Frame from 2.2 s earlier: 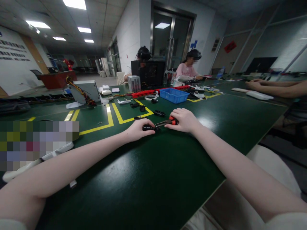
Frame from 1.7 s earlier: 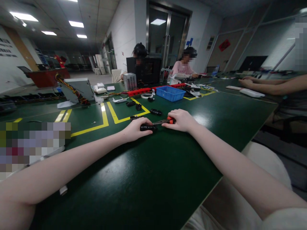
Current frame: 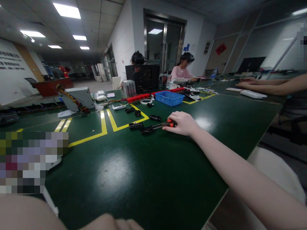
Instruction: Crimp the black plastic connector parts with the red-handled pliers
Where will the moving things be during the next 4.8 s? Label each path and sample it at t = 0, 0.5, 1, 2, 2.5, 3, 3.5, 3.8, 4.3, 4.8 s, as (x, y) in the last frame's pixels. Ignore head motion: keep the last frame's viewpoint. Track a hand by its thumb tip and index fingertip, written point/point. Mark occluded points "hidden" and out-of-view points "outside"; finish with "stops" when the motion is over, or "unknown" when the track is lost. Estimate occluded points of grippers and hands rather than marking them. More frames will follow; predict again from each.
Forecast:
black plastic connector: (148, 131) (146, 130) (149, 135) (147, 138) (147, 136) (147, 137) (147, 140) (146, 139) (145, 139) (147, 141)
right hand: (164, 128)/(170, 123) (163, 127)/(171, 124) (164, 126)/(170, 125) (151, 140)/(152, 140) (150, 139)/(151, 139) (150, 136)/(151, 137) (152, 137)/(151, 138) (153, 136)/(153, 137) (150, 133)/(151, 136) (150, 137)/(151, 139)

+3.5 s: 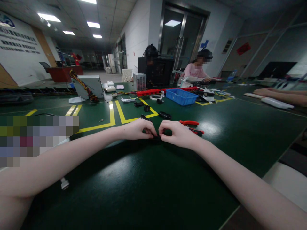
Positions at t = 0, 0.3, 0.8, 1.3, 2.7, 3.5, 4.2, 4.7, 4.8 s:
red-handled pliers: (185, 124) (185, 124) (185, 124) (185, 124) (181, 122) (178, 119) (178, 125) stops
left hand: (152, 137)/(157, 138) (158, 136)/(158, 134) (157, 143)/(159, 133) (157, 146)/(159, 135) (159, 147)/(157, 135) (160, 141)/(166, 134) (157, 134)/(160, 130) stops
right hand: (162, 135)/(161, 136) (163, 134)/(163, 135) (162, 131)/(162, 133) (161, 135)/(161, 136) (170, 124)/(169, 123) (176, 124)/(180, 117) (173, 130)/(179, 123) stops

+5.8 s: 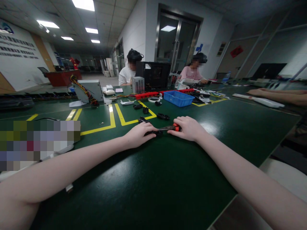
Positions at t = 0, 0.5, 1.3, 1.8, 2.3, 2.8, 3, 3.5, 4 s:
red-handled pliers: (173, 128) (174, 128) (174, 128) (174, 128) (174, 128) (175, 129) (179, 132) (181, 133) (182, 133)
black plastic connector: (153, 134) (155, 134) (154, 134) (155, 134) (154, 135) (156, 135) (159, 138) (162, 139) (163, 138)
left hand: (156, 135)/(159, 132) (157, 136)/(160, 132) (157, 136)/(161, 133) (156, 135)/(161, 129) (156, 135)/(162, 128) (157, 137)/(165, 130) (159, 141)/(169, 134) (163, 143)/(169, 136) (166, 142)/(169, 135)
right hand: (168, 132)/(176, 128) (172, 131)/(177, 128) (172, 131)/(177, 128) (172, 131)/(177, 128) (172, 130)/(177, 127) (173, 132)/(178, 129) (177, 135)/(181, 131) stops

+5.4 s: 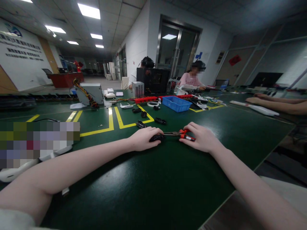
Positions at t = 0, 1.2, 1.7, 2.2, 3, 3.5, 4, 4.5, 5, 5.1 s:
red-handled pliers: (181, 134) (178, 137) (178, 136) (178, 135) (178, 135) (180, 134) (179, 135) (176, 136) (175, 137) (174, 138)
black plastic connector: (155, 138) (154, 138) (153, 137) (154, 137) (154, 140) (157, 140) (155, 141) (155, 143) stops
left hand: (159, 142)/(163, 135) (160, 144)/(161, 138) (159, 142)/(161, 138) (160, 141)/(161, 137) (163, 148)/(155, 139) (161, 145)/(158, 140) (162, 146)/(155, 142) (162, 150)/(157, 144) (162, 152)/(157, 146) (162, 152)/(156, 146)
right hand: (180, 139)/(184, 131) (177, 142)/(180, 134) (177, 142)/(180, 134) (181, 139)/(180, 132) (180, 138)/(179, 131) (180, 137)/(178, 130) (185, 136)/(176, 129) (181, 139)/(175, 131) stops

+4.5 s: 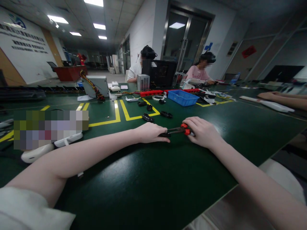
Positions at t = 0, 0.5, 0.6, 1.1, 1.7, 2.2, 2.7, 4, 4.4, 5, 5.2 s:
left hand: (169, 142)/(164, 136) (169, 144)/(164, 138) (169, 144)/(163, 138) (169, 144)/(165, 137) (168, 141)/(164, 134) (170, 138)/(166, 132) (169, 137)/(167, 130) (170, 139)/(168, 132) (170, 139)/(165, 134) stops
right hand: (189, 132)/(182, 124) (187, 131)/(181, 124) (187, 132)/(180, 125) (186, 132)/(181, 126) (186, 133)/(185, 129) stops

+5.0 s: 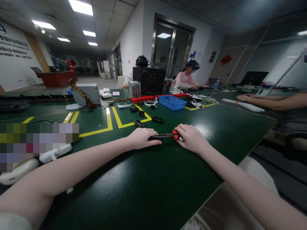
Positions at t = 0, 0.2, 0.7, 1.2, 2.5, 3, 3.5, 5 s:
left hand: (161, 142)/(157, 139) (161, 142)/(156, 139) (161, 142)/(158, 138) (161, 142)/(159, 137) (161, 142)/(161, 134) (161, 141)/(160, 136) (160, 139)/(163, 131) (160, 139)/(163, 133)

